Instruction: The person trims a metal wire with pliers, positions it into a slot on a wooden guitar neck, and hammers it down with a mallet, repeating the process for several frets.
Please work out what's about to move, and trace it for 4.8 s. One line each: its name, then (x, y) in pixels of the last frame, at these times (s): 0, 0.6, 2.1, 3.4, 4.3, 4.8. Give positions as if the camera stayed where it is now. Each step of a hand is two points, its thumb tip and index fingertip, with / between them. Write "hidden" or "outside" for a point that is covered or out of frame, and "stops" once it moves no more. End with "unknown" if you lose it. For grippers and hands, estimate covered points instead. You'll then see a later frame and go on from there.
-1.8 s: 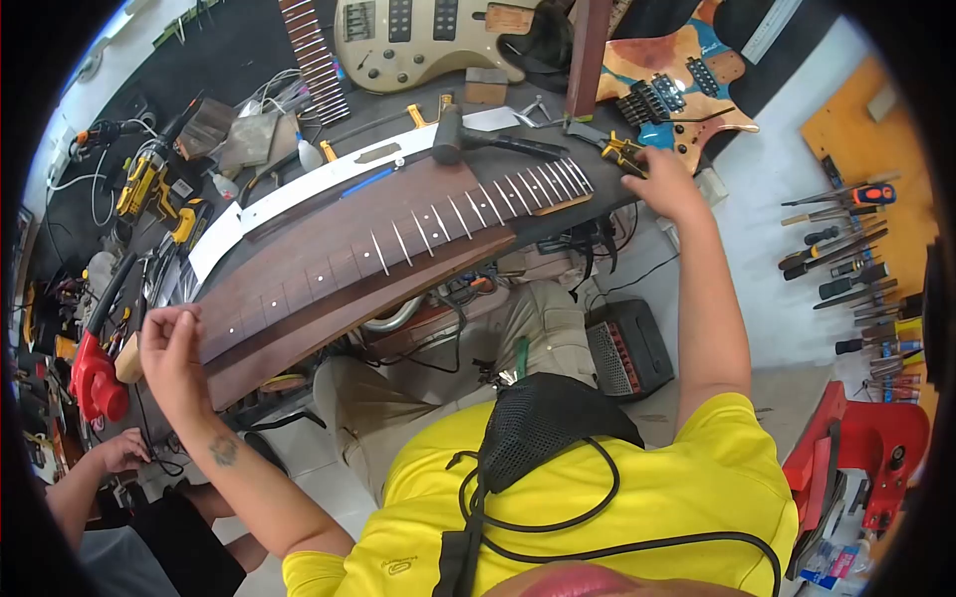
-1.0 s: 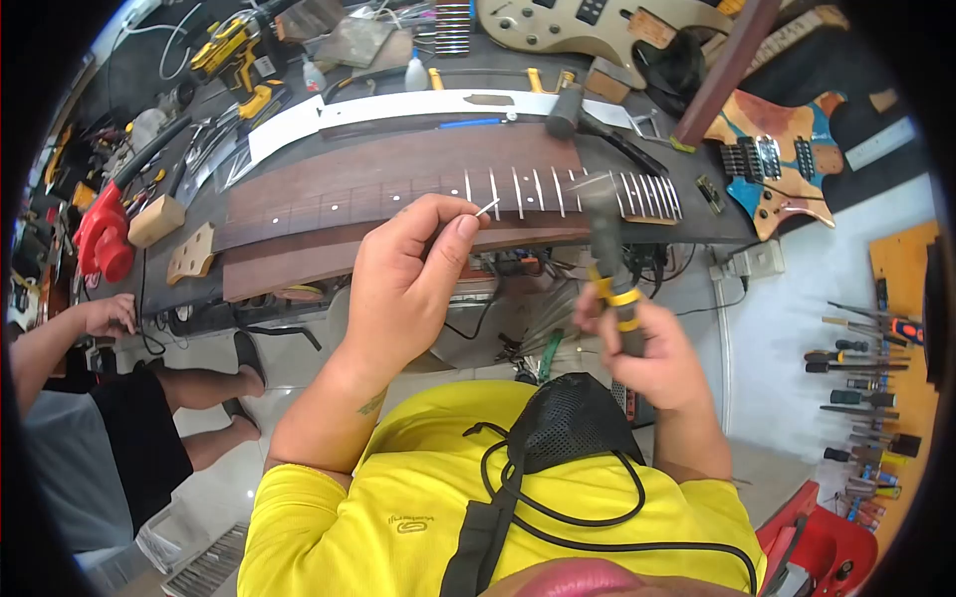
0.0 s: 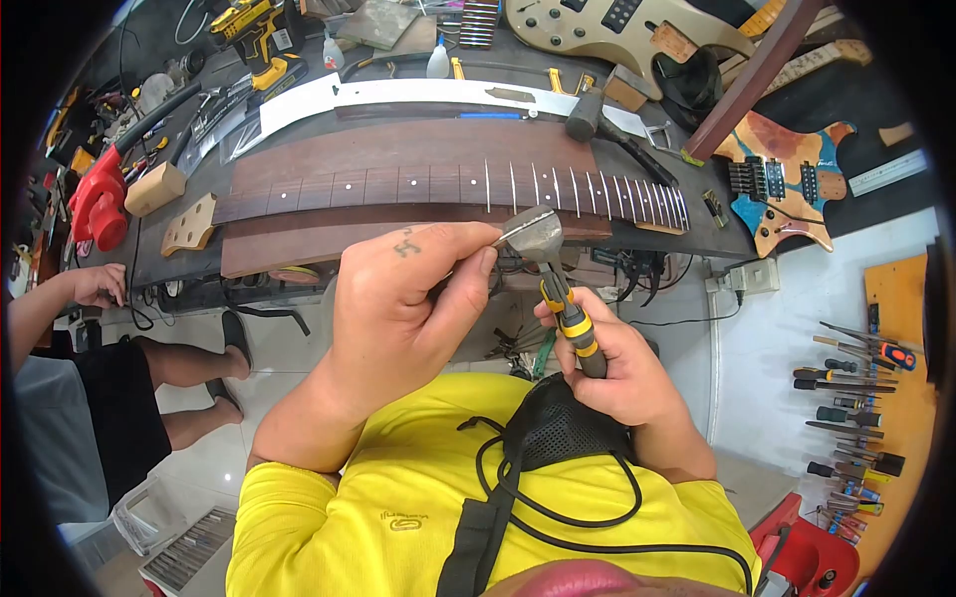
yellow and black pliers: (557, 290) (544, 299) (534, 292) (532, 295) (519, 298) (519, 287)
silver fret wire: (502, 237) (466, 274) (471, 243) (463, 255) (475, 248) (476, 247)
left hand: (484, 250)/(492, 233) (441, 240)/(507, 175) (438, 265)/(452, 238) (429, 279)/(445, 255) (432, 301)/(524, 251) (403, 282)/(540, 220)
right hand: (575, 382)/(565, 364) (568, 376)/(564, 362) (556, 369)/(549, 350) (552, 371)/(550, 356) (540, 375)/(528, 359) (540, 375)/(543, 360)

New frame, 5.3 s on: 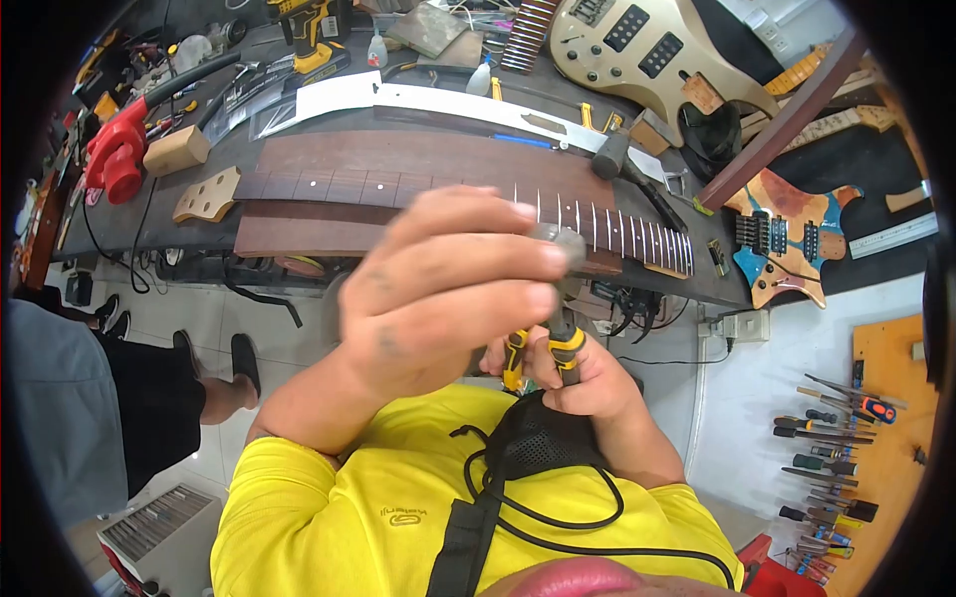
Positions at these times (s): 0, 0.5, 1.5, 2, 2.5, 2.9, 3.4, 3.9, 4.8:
yellow and black pliers: (556, 313) (544, 306) (545, 308) (545, 304) (544, 304) (533, 302) (719, 257) (705, 277) (705, 277)
silver fret wire: (497, 258) (494, 249) (477, 264) (509, 243) (515, 239) (492, 249) (518, 307) (519, 285) (467, 241)
left hand: (519, 299)/(551, 285) (481, 252)/(486, 237) (450, 241)/(482, 261) (463, 239)/(455, 322) (479, 241)/(465, 318) (474, 236)/(453, 312) (484, 300)/(503, 306) (513, 263)/(537, 274) (445, 236)/(488, 235)
right hand: (549, 400)/(562, 382) (553, 378)/(559, 366) (550, 374)/(548, 361) (541, 379)/(551, 371) (537, 379)/(548, 372) (544, 375)/(546, 364) (710, 282)/(725, 276) (568, 318)/(586, 250) (478, 275)/(462, 200)

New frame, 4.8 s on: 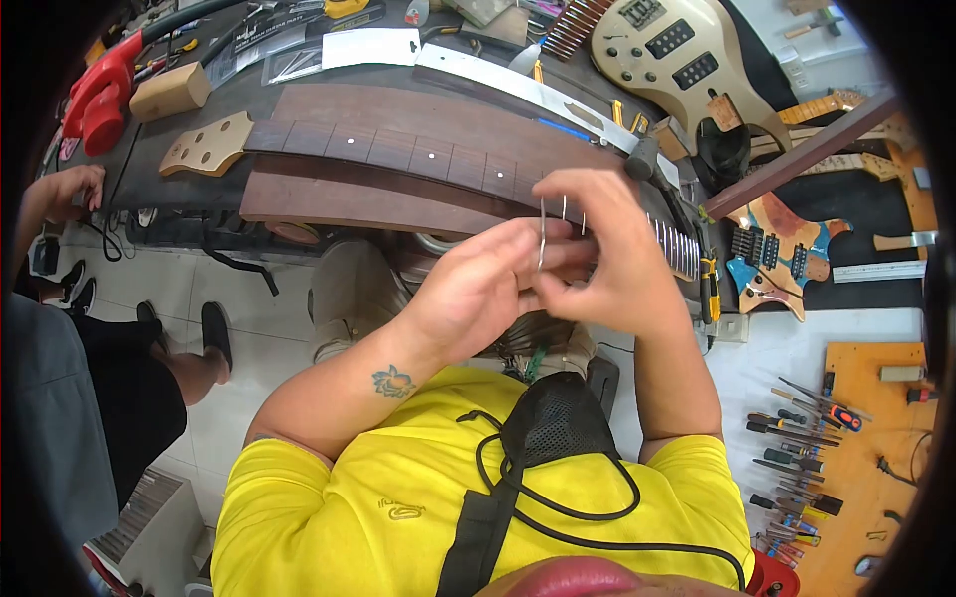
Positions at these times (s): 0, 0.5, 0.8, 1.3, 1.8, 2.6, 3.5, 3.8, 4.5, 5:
black rubber mallet: (653, 172) (653, 172) (653, 172) (653, 172) (655, 175) (597, 168) (614, 165) (611, 169) (619, 190) (630, 182)
silver fret wire: (542, 233) (542, 192) stops
left hand: (523, 224)/(563, 229) (491, 272)/(526, 272) (519, 309)/(537, 288) (503, 213)/(539, 190) (495, 207)/(536, 193) (504, 212)/(533, 194) (496, 199)/(510, 176) stops
right hand: (548, 269)/(550, 191) (547, 219)/(546, 161) (541, 220)/(545, 162) (543, 220)/(546, 163) (665, 204)/(674, 189) (628, 230)/(624, 169) (633, 237)/(633, 175) (631, 248)/(625, 181) (620, 271)/(622, 203) (626, 262)/(629, 194)

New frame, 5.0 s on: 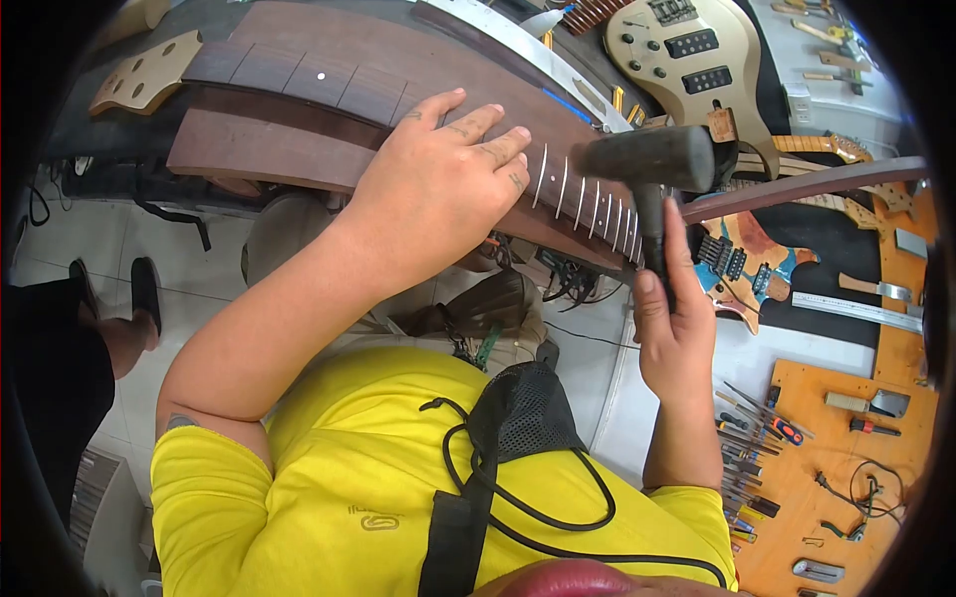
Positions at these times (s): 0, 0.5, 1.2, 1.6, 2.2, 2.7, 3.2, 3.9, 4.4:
yellow and black pliers: (696, 272) (696, 272) (696, 272) (696, 272) (696, 272) (696, 272) (696, 272) (696, 272) (753, 317)
black rubber mallet: (647, 185) (629, 167) (609, 162) (631, 151) (624, 185) (705, 192) (650, 177) stops
left hand: (494, 175)/(511, 153) (492, 173)/(509, 150) (492, 178)/(510, 155) (492, 176)/(511, 153) (490, 177)/(509, 156) (488, 172)/(507, 156) outside outside (478, 193)/(484, 178)
right hand: (628, 271)/(648, 200) (635, 254)/(649, 182) (624, 244)/(633, 182) (638, 236)/(651, 170) (624, 271)/(646, 204) (688, 254)/(710, 213) (655, 209)/(665, 181) (700, 286)/(702, 280) (675, 286)/(681, 289)

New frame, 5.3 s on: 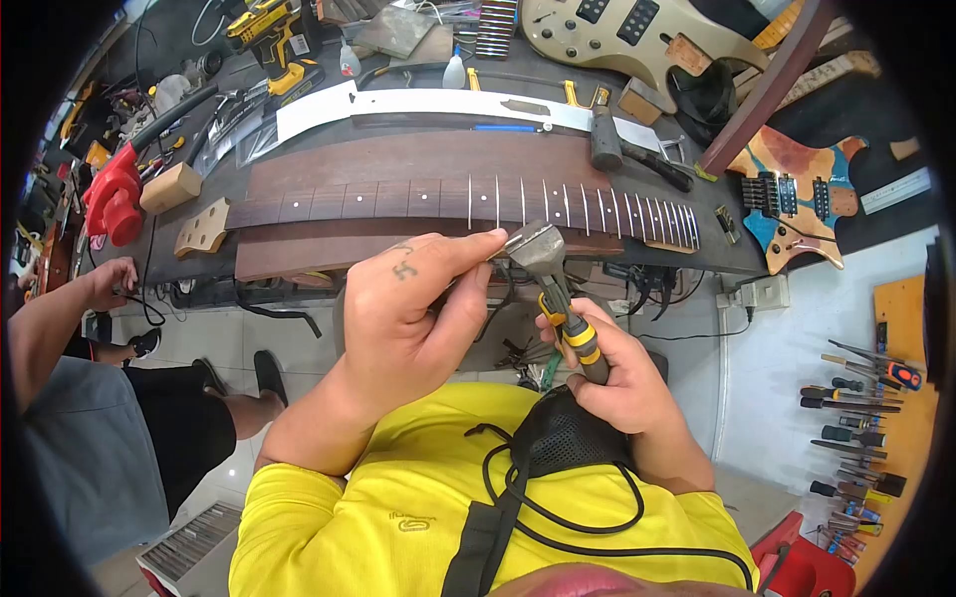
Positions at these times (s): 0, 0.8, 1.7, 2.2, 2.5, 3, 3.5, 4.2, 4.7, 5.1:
yellow and black pliers: (557, 298) (546, 301) (556, 292) (539, 303) (530, 308) (532, 306) (552, 284) (539, 298) (536, 295) (529, 298)
silver fret wire: (505, 245) (467, 276) (500, 238) (478, 261) (477, 264) (489, 253) (496, 229) (460, 263) (473, 246) (466, 253)
left hand: (472, 260)/(499, 230) (455, 263)/(529, 197) (457, 274)/(484, 236) (455, 275)/(463, 270) (432, 279)/(496, 189) (449, 305)/(542, 253) (432, 263)/(457, 255) (481, 286)/(496, 262) (458, 254)/(464, 243) (445, 263)/(450, 247)
right hand: (579, 382)/(551, 341) (565, 380)/(542, 352) (565, 369)/(548, 337) (562, 377)/(533, 337) (555, 381)/(541, 355) (551, 387)/(535, 364) (557, 367)/(551, 345) (557, 390)/(541, 364) (556, 373)/(529, 336) (555, 373)/(524, 332)

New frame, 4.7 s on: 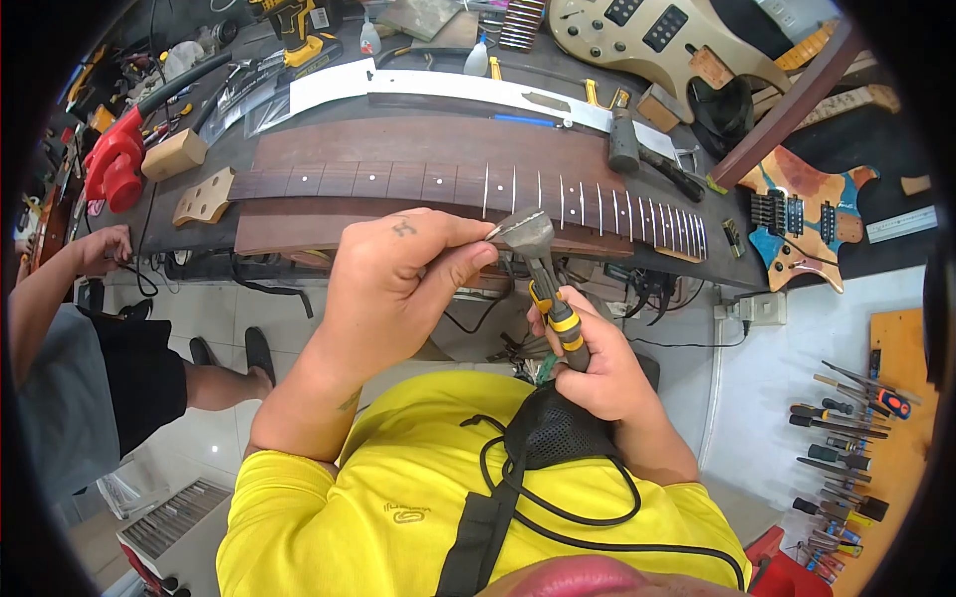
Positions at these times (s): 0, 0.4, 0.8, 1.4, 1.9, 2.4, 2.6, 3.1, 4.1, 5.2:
yellow and black pliers: (548, 291) (541, 293) (540, 293) (535, 296) (537, 295) (543, 288) (548, 286) (615, 315) (726, 237) (651, 242)
silver fret wire: (490, 236) (483, 242) (464, 254) (483, 245) (483, 242) (470, 249) (478, 249) (543, 299) (539, 271) (457, 184)
left hand: (478, 242)/(485, 232) (464, 251)/(472, 234) (463, 267)/(457, 238) (433, 315)/(544, 226) (447, 311)/(547, 219) (418, 244)/(529, 203) (445, 218)/(483, 237) (542, 316)/(552, 312) (533, 277)/(539, 281) (419, 289)/(442, 284)
right hand: (561, 371)/(537, 332) (560, 371)/(532, 328) (558, 364)/(553, 345) (548, 380)/(541, 360) (546, 378)/(522, 344) (557, 362)/(564, 346) (566, 360)/(570, 341) (637, 376)/(642, 344) (725, 250)/(743, 249) (460, 210)/(464, 154)

